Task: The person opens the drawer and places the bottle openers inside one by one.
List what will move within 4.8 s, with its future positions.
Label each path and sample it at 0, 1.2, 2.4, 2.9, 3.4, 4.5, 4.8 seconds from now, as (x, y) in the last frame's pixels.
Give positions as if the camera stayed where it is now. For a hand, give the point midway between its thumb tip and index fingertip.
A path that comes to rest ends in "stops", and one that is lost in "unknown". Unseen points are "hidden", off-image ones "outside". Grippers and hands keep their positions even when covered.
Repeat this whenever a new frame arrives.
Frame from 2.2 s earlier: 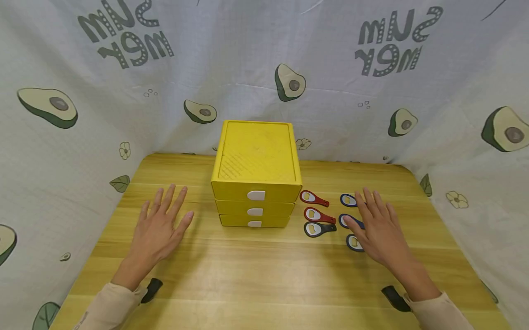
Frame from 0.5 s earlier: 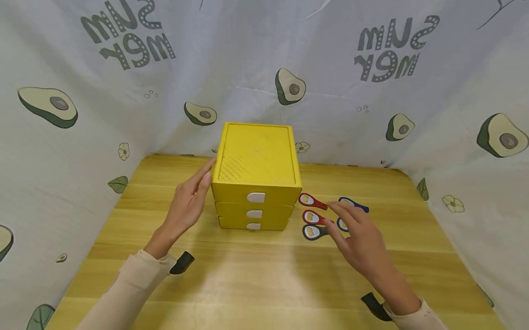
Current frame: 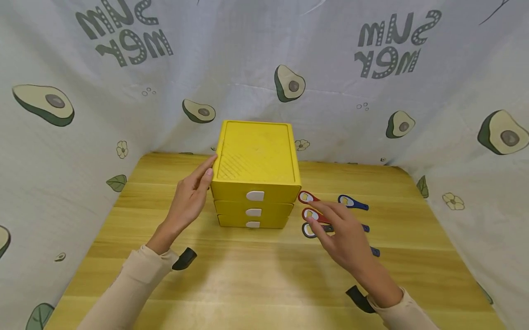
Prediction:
yellow drawer with white handle: (255, 192) (255, 192) (254, 193) (254, 196) (254, 201) (254, 211) (253, 214)
right hand: (320, 214) (276, 205) (271, 200) (271, 209) (272, 217) (270, 241) (270, 248)

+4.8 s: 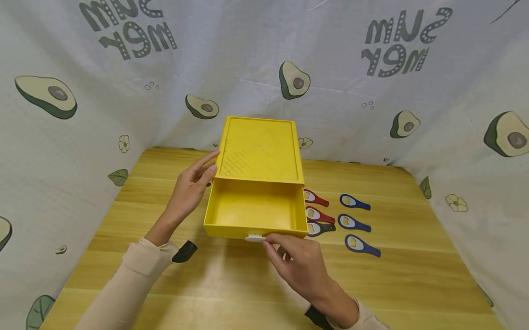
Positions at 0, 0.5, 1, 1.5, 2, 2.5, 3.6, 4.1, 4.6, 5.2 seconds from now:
right hand: (273, 246) (274, 254) (282, 255) (300, 266) (321, 260) (341, 251) (359, 249) (359, 248) (359, 248) (355, 242)

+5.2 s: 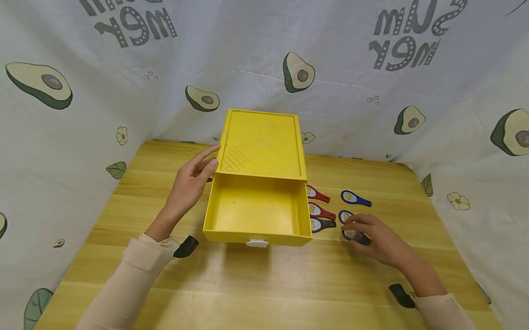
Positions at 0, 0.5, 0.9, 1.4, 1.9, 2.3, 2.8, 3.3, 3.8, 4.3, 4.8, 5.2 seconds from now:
blue bottle opener: (356, 237) (350, 228) (345, 224) (337, 214) (325, 208) (299, 206) (269, 208) (251, 207) (241, 209) (234, 221) stops
right hand: (357, 239) (349, 231) (341, 225) (334, 218) (319, 212) (292, 213) (264, 216) (244, 216) (233, 217) (243, 210) (264, 203) (283, 197)

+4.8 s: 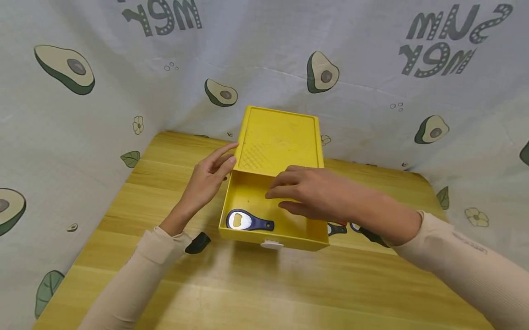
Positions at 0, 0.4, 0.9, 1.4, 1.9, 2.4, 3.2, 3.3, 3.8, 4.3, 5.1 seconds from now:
black bottle opener: (335, 229) (335, 229) (335, 229) (335, 229) (335, 229) (335, 229) (333, 229) (333, 229) (332, 230) (334, 234) (345, 221)
right hand: (284, 206) (304, 201) (322, 201) (340, 198) (351, 213) (345, 223) (333, 233) (332, 233) (331, 236) (334, 238) (347, 225)

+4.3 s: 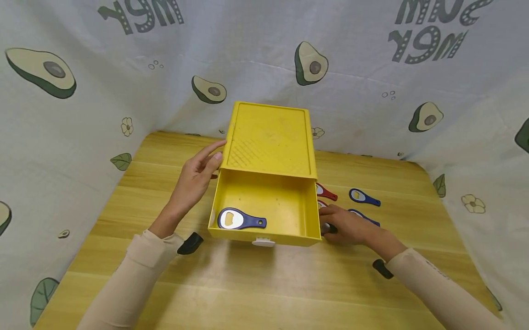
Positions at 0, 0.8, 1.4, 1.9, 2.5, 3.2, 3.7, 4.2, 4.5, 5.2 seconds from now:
black bottle opener: (328, 228) (338, 215) (342, 206) (347, 196) (346, 194) (332, 191) (315, 191) (298, 194) (292, 194) (283, 205)
right hand: (329, 232) (341, 219) (345, 209) (350, 200) (344, 196) (331, 193) (315, 193) (298, 197) (290, 199) (282, 210)

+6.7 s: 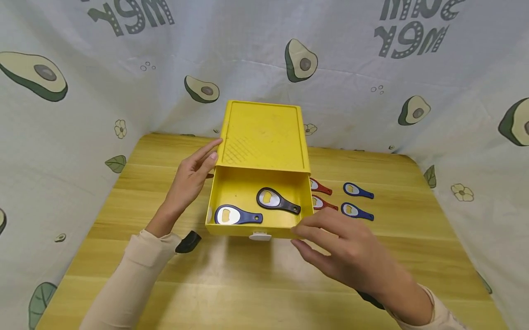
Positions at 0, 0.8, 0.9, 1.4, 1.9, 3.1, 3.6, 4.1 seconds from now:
yellow drawer with white handle: (260, 205) (260, 205) (260, 205) (261, 205) (260, 203) (261, 186) (263, 181) (263, 179)
right hand: (304, 241) (284, 252) (283, 250) (279, 244) (278, 239) (278, 201) (279, 193) (278, 186)

